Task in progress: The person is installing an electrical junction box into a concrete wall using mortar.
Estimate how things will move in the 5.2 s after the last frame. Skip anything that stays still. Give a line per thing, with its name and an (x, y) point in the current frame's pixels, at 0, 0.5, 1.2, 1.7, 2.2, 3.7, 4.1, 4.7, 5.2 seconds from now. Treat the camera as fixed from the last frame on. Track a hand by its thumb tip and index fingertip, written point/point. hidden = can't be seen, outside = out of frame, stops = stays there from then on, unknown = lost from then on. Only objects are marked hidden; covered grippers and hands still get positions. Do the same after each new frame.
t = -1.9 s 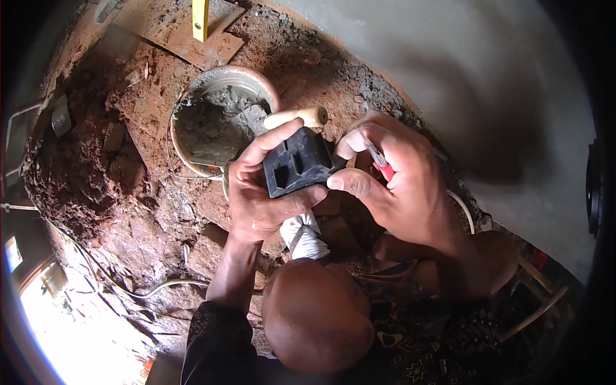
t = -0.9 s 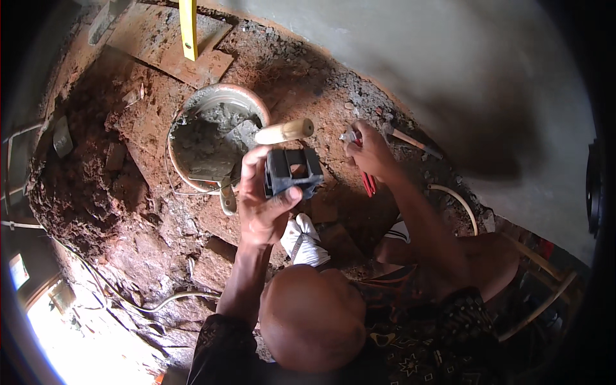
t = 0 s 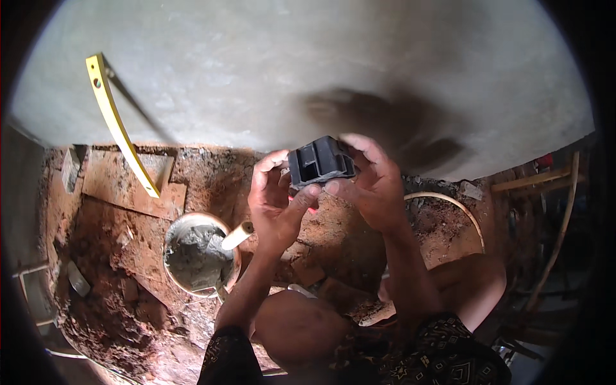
black plastic junction box: (321, 163) (298, 215) (246, 269) (217, 319) (212, 320) (210, 319) (209, 318) (204, 313) (204, 319)
trowel with pale wooden handle: (226, 244) (226, 244) (226, 244) (228, 236) (212, 224) (210, 238) (202, 227) (200, 235) (215, 238)
left hand: (313, 187)/(285, 148) (305, 242)/(271, 191) (267, 282)/(228, 256) (233, 323)/(206, 316) (230, 324)/(200, 320) (218, 327)/(197, 317) (216, 326)/(197, 317) (214, 318)/(193, 311) (212, 325)/(192, 319)
right hand: (329, 184)/(340, 139) (304, 236)/(298, 193) (251, 284)/(241, 244) (237, 231)/(234, 216) (223, 214)/(219, 205) (211, 234)/(224, 228) (219, 218)/(210, 210) (225, 226)/(207, 222) (229, 235)/(229, 225)

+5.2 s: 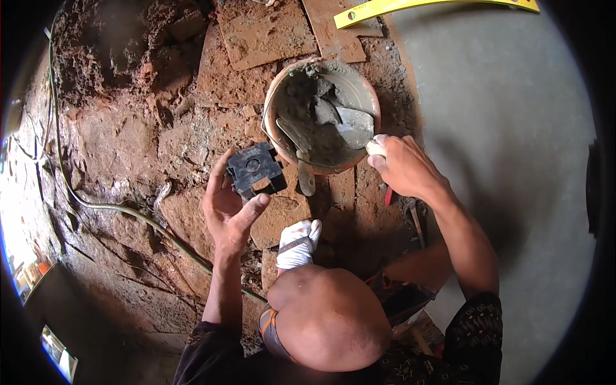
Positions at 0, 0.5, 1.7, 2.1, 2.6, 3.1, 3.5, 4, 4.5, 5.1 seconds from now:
black plastic junction box: (256, 171) (252, 170) (406, 159) (434, 173) (419, 149) (365, 119) (333, 108) (324, 92) (312, 109) (569, 242)
trowel with pale wooden handle: (366, 140) (344, 136) (404, 139) (409, 151) (404, 165) (436, 142) (390, 179) (374, 198) (361, 135) hidden
left hand: (269, 195)/(231, 148) (269, 192)/(231, 142) (405, 200)/(393, 106) (430, 217)/(423, 114) (418, 194)/(402, 87) (369, 159)/(344, 79) (354, 133)/(326, 79) (336, 106)/(319, 75) (337, 154)/(287, 76) (552, 285)/(565, 188)
right hand: (378, 157)/(383, 151) (356, 146)/(359, 142) (386, 194)/(417, 179) (381, 191)/(415, 190) (385, 198)/(410, 194) (415, 208)/(438, 179) (434, 252)/(420, 209) (425, 266)/(409, 230) (382, 176)/(383, 155) (547, 304)/(572, 245)

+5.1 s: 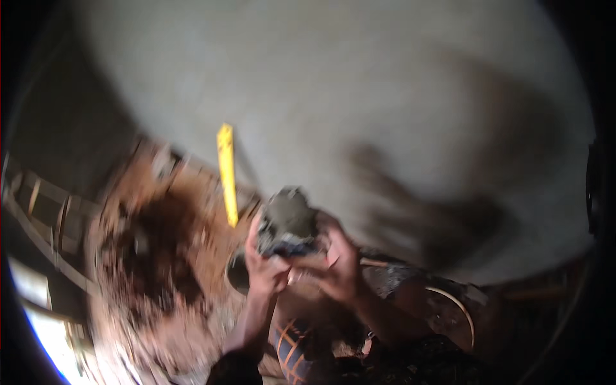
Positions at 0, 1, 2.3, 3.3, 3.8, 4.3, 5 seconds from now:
black plastic junction box: (290, 225) hidden hidden (157, 380) (197, 382) (204, 373) (203, 340)
trowel with pale wooden handle: hidden hidden hidden (278, 277) (265, 260) (257, 273) (267, 277)

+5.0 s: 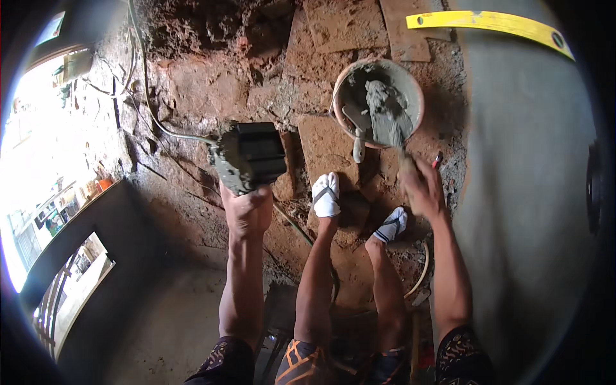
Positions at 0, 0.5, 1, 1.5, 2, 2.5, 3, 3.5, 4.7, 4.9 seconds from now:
black plastic junction box: (250, 157) (318, 157) (309, 191) (285, 167) (325, 197) (332, 207) (417, 308) hidden hidden hidden
trowel with pale wooden handle: (397, 135) (423, 190) (400, 202) (414, 199) (441, 156) (397, 139) (417, 156) hidden hidden hidden
left hand: (260, 192)/(230, 139) (335, 209)/(257, 129) (355, 266)/(200, 162) (323, 253)/(220, 132) (324, 296)/(259, 130) (344, 276)/(290, 151) outside/(393, 206) unknown
right hand: (396, 172)/(394, 158) (383, 278)/(420, 245) (355, 286)/(405, 274) (398, 312)/(436, 298) (440, 234)/(466, 210) (414, 187)/(426, 161) (414, 196)/(436, 177) unknown

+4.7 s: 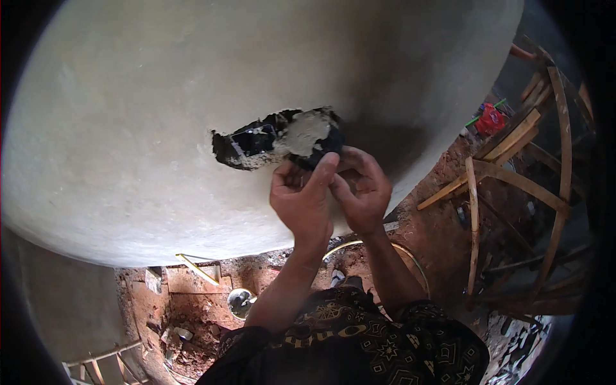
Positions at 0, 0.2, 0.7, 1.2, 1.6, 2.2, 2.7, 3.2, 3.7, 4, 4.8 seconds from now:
black plastic junction box: (312, 138) (314, 135) (318, 129) (320, 124) (315, 119) stops
left hand: (328, 156)/(301, 151) (332, 151)/(309, 146) (330, 133)/(321, 131) (322, 120)/(320, 120) (302, 131)/(314, 131) (307, 141)/(301, 132) (302, 136)/(298, 129) (301, 131)/(297, 124) (297, 135)/(296, 125) (295, 134)/(290, 124) (299, 134)/(298, 108)
right hand: (327, 174)/(341, 145) (327, 174)/(348, 141) (325, 159)/(357, 129) (324, 146)/(344, 131) (312, 134)/(328, 119) (341, 134)/(355, 126) (339, 123)/(363, 126) (331, 130)/(353, 113) (332, 132)/(336, 109) (330, 133)/(338, 106) (340, 129)/(338, 105)

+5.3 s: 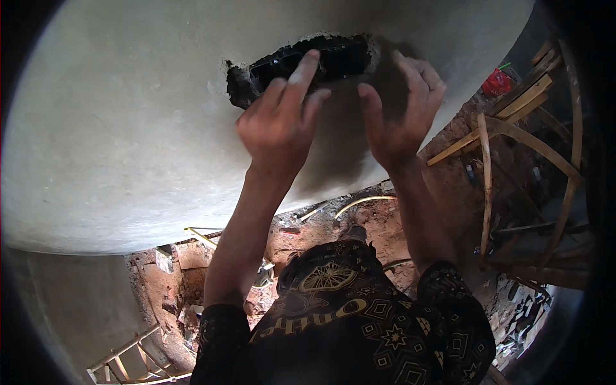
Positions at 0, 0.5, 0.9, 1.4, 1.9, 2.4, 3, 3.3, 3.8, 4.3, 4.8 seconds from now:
left hand: (315, 91)/(311, 55) (287, 184)/(263, 158) (271, 95)/(252, 83) (310, 53)/(303, 34) (314, 51)/(309, 32) (290, 68)/(281, 44) (270, 84)/(249, 58) (271, 74)/(253, 50) (274, 75)/(254, 51) (274, 75)/(254, 50) (282, 76)/(265, 48)
right hand: (364, 85)/(391, 56) (311, 171)/(319, 152) (310, 76)/(308, 75) (321, 62)/(327, 52) (326, 76)/(326, 64) (330, 79)/(337, 58) (322, 80)/(332, 64) (312, 67)/(320, 58) (316, 69)/(325, 62) (329, 56)/(332, 49) (353, 72)/(353, 52)

